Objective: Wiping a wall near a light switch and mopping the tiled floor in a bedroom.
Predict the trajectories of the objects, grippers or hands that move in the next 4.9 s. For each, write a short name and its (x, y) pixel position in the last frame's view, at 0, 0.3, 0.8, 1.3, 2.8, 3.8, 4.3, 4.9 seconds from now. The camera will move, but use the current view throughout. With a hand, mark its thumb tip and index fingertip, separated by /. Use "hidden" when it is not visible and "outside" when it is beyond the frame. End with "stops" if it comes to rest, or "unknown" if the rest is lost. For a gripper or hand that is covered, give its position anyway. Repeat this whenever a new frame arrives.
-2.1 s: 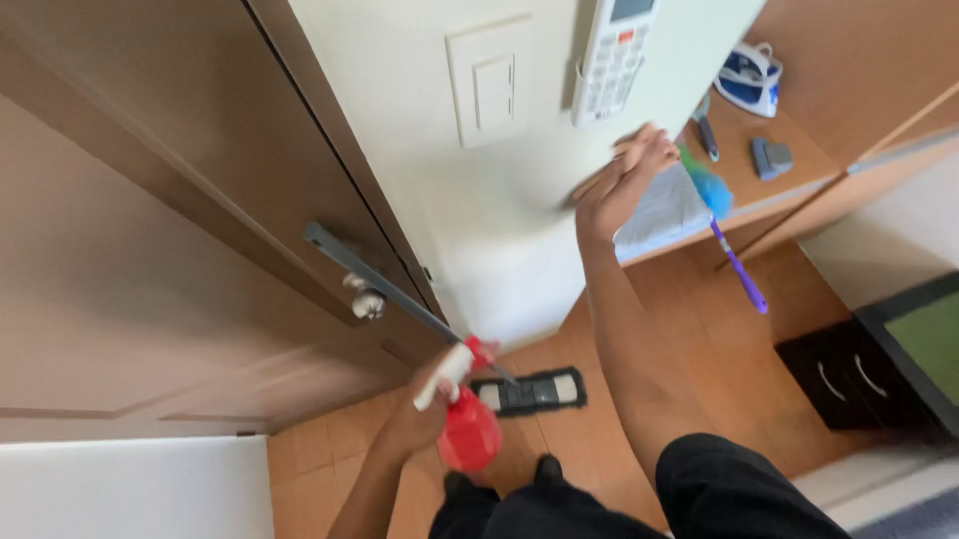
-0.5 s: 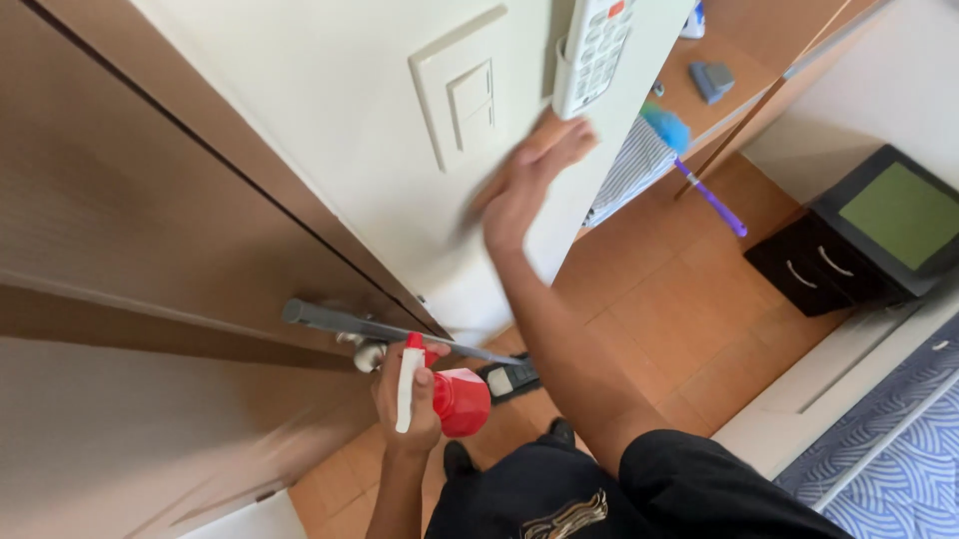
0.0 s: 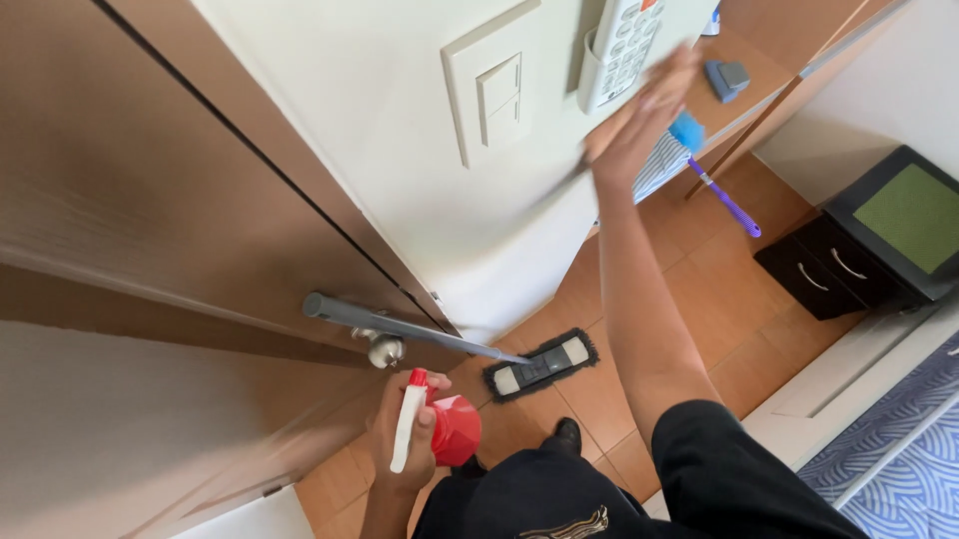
red spray bottle with white trigger: (447, 425) (421, 438) (401, 449) (422, 453) (391, 477) (427, 466) (425, 456) (411, 468)
peach cleaning cloth: (629, 112) (466, 207) (512, 231) (624, 165) (494, 202) (398, 184) (551, 164) (550, 194)
left hand: (432, 404)/(435, 379) (402, 412)/(407, 387) (391, 424)/(397, 405) (415, 428)/(417, 411) (371, 471)/(384, 442) (420, 436)/(427, 416) (419, 441)/(423, 419) (397, 460)/(407, 438)
right hand: (644, 98)/(677, 75) (438, 236)/(503, 187) (529, 227)/(533, 229) (639, 157)/(605, 144) (466, 224)/(527, 183) (395, 215)/(413, 148) (504, 207)/(554, 143) (574, 189)/(611, 172)

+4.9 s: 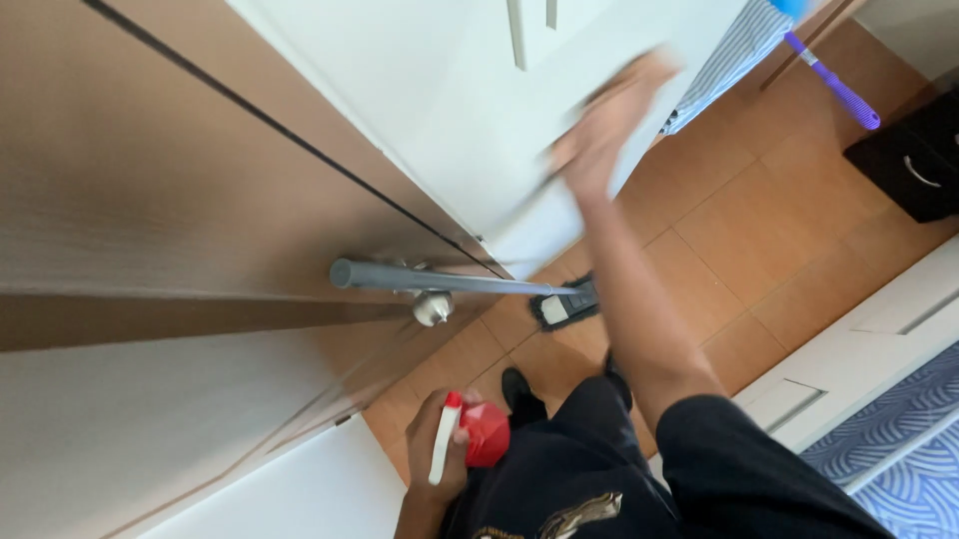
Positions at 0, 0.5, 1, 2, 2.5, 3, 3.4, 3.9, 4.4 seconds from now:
red spray bottle with white trigger: (478, 430) (473, 405) (552, 392) (626, 276) (531, 359) (527, 314) (516, 321) (526, 312) (549, 325)
peach cleaning cloth: (614, 99) (540, 184) (682, 252) (700, 348) (658, 120) (653, 104) (583, 159) (642, 121) (648, 134)
left hand: (464, 426)/(470, 396) (451, 402)/(460, 374) (534, 338)/(562, 331) (644, 236)/(636, 235) (535, 344)/(536, 334) (524, 321)/(523, 304) (523, 327)/(518, 307) (523, 321)/(523, 302) (553, 320)/(552, 303)
right hand: (648, 87)/(698, 58) (562, 173)/(576, 162) (742, 253)/(710, 216) (736, 339)/(710, 326) (653, 131)/(669, 115) (621, 140)/(659, 109) (628, 168)/(637, 157) (652, 135)/(660, 118) (633, 140)/(650, 126)

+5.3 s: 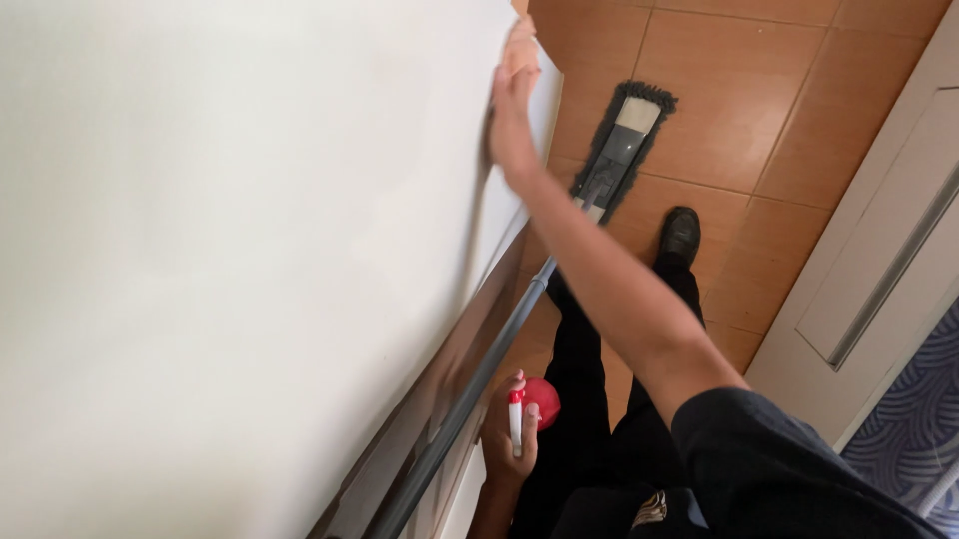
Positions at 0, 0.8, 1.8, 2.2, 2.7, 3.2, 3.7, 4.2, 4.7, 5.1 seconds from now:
red spray bottle with white trigger: (532, 406) (554, 393) (531, 453) (578, 440) (577, 416) (499, 437) (498, 436) (492, 424) (547, 443) outside
peach cleaning cloth: (515, 60) (525, 74) (663, 353) (661, 406) (682, 411) (504, 266) (501, 242) (495, 266) (611, 343) (769, 377)
flat mop with gray handle: (536, 287) (536, 287) (536, 287) (536, 287) (536, 287) (536, 287) (536, 287) (536, 287) (517, 319) (836, 237)
left hand: (530, 406)/(521, 382) (548, 398)/(534, 377) (524, 425)/(513, 402) (543, 389)/(537, 388) (531, 366)/(521, 371) (509, 440)/(484, 427) (496, 439)/(479, 420) (491, 437)/(466, 411) (540, 423)/(488, 380) outside/(670, 517)
right hand: (503, 71)/(513, 39) (529, 53)/(530, 52) (695, 336)/(664, 318) (684, 388)/(657, 378) (696, 392)/(678, 381) (515, 294)/(506, 285) (485, 260)/(501, 224) (493, 278)/(505, 237) (521, 335)/(527, 316) (770, 366)/(765, 357)

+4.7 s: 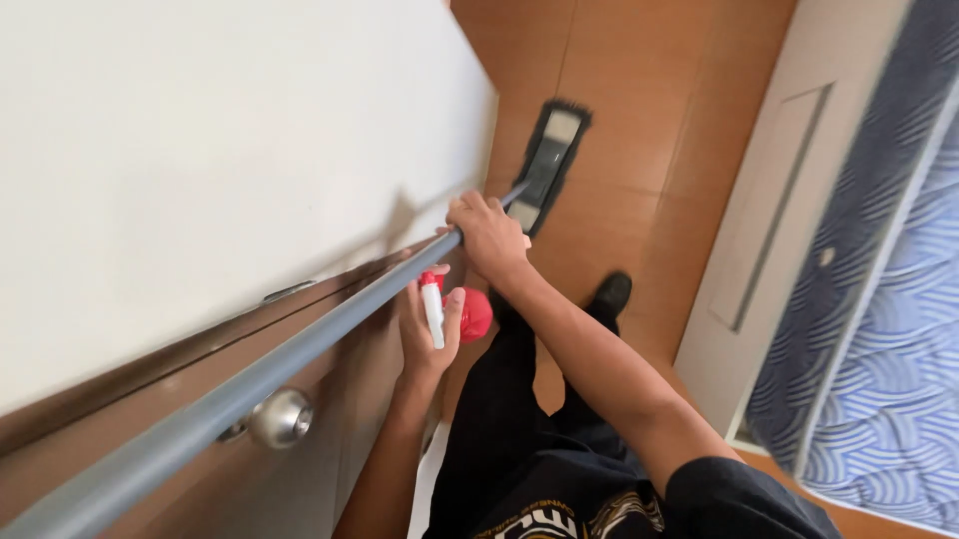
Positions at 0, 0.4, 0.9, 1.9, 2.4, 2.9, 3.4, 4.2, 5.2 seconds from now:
red spray bottle with white trigger: (465, 311) (555, 368) (761, 58) outside outside outside outside outside (475, 359)
peach cleaning cloth: (523, 241) (631, 217) outside outside outside outside outside outside (659, 263)
flat mop with gray handle: (447, 244) (683, 132) outside outside outside outside outside outside hidden
left hand: (458, 292)/(411, 253) (564, 321)/(545, 281) outside outside outside outside outside outside (441, 312)/(430, 307)
right hand: (446, 237)/(450, 218) (627, 200)/(627, 201) outside outside outside outside outside outside (685, 226)/(645, 218)

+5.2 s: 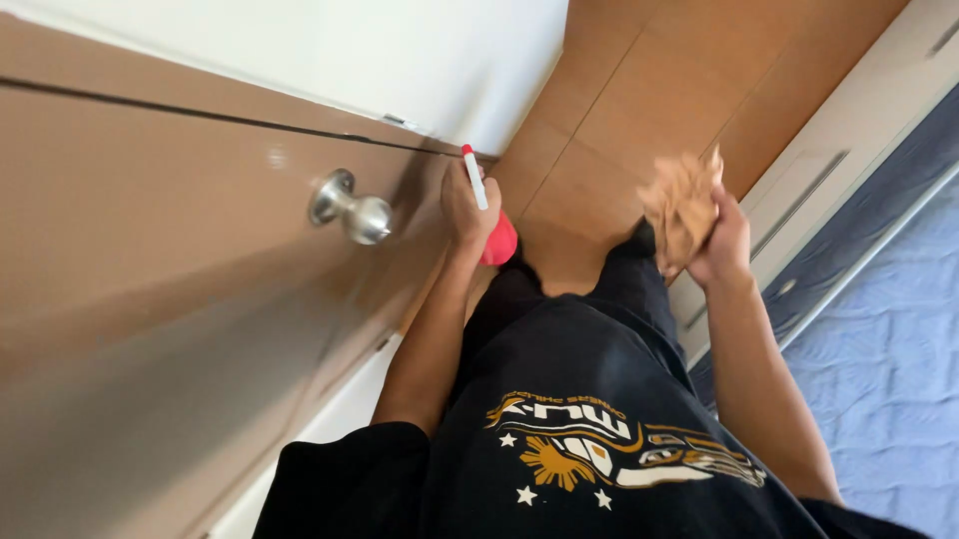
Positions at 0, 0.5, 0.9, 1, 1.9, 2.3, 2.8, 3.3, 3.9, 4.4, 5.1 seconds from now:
red spray bottle with white trigger: (494, 232) (442, 238) (465, 166) (467, 157) (464, 150) (462, 158) (466, 173) (475, 174) (470, 191) (479, 176) (448, 241)
peach cleaning cloth: (679, 210) (407, 3) (512, 80) (510, 55) (535, 10) outside (560, 5) (518, 85) (534, 27) (552, 20) outside
left hand: (482, 180)/(475, 171) (460, 218)/(455, 198) (459, 174)/(454, 152) (465, 171)/(456, 149) (457, 162)/(448, 142) (458, 170)/(450, 151) (459, 187)/(449, 168) (463, 185)/(456, 164) (461, 200)/(456, 181) (470, 193)/(468, 172) (451, 239)/(450, 210)
right hand: (716, 185)/(684, 169) (408, 48)/outside (510, 76)/(514, 66) (512, 74)/(515, 60) outside outside (564, 7)/(542, 24) (519, 82)/(505, 89) (556, 19)/(533, 6) (557, 19)/(539, 33) outside

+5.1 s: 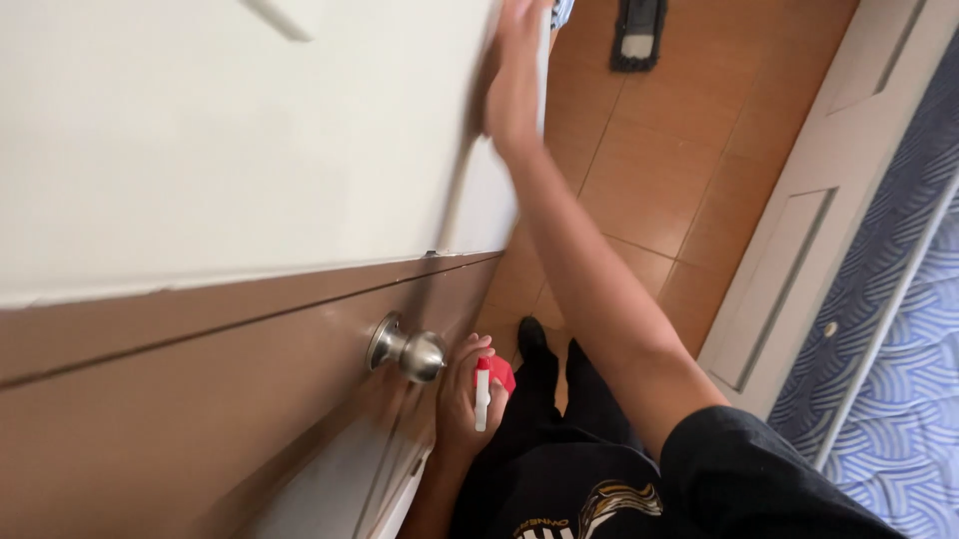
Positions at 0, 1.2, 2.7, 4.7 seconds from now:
red spray bottle with white trigger: (493, 379) (487, 412) (532, 369) (626, 401)
peach cleaning cloth: (502, 37) outside outside hidden
left hand: (495, 376)/(488, 347) (495, 407)/(485, 373) (541, 366)/(525, 328) (582, 352)/(532, 299)
right hand: (531, 6)/outside outside (168, 146)/outside unknown

